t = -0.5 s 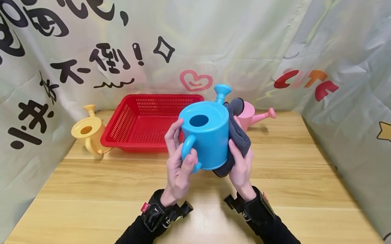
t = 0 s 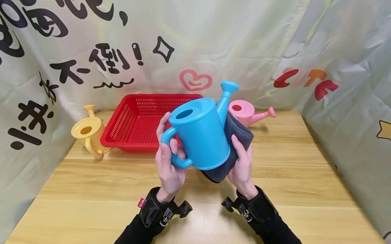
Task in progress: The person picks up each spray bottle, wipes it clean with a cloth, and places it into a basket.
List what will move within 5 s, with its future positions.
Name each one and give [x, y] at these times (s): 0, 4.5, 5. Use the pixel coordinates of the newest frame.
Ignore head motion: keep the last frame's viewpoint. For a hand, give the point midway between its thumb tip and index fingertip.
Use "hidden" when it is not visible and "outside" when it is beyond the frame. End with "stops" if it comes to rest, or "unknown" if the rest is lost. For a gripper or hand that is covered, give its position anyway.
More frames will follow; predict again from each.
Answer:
blue watering can: [201, 134] hidden [195, 153]
dark gray cloth: [234, 142] [240, 152] [231, 155]
right hand: [236, 127] [231, 151] [227, 148]

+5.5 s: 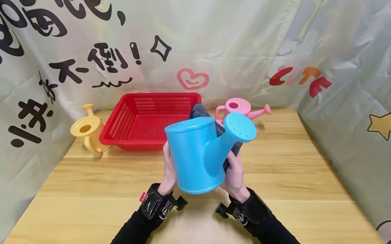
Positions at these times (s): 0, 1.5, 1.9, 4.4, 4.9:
blue watering can: [196, 155] [193, 155] [188, 146] hidden [190, 150]
dark gray cloth: [233, 150] [231, 150] [224, 150] [223, 166] [225, 157]
left hand: [186, 141] [182, 143] [171, 132] unknown
right hand: [226, 144] [222, 148] [219, 143] [219, 151] [222, 149]

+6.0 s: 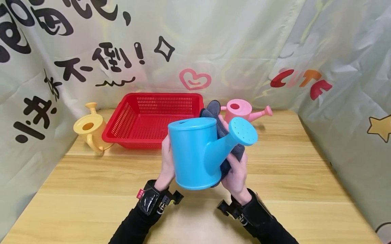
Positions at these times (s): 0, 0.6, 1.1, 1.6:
blue watering can: [196, 153] [189, 148] [192, 154] [193, 153]
dark gray cloth: [232, 154] [219, 161] [209, 187] [214, 188]
left hand: [183, 134] [175, 134] [179, 139] [175, 136]
right hand: [228, 137] [218, 142] [215, 155] [220, 148]

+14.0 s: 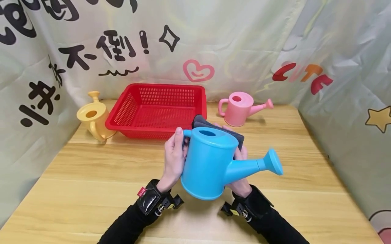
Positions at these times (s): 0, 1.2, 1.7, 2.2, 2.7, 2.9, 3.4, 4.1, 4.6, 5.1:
blue watering can: [208, 163] [207, 161] [207, 163] [187, 147] [175, 127] [172, 116] [154, 97] [151, 106] [151, 107] [147, 110]
dark gray cloth: [220, 129] hidden hidden hidden [218, 157] [219, 154] [224, 151] stops
left hand: [187, 138] [186, 136] [187, 137] [162, 127] [143, 121] [139, 118] [137, 101] [144, 107] [147, 106] [144, 112]

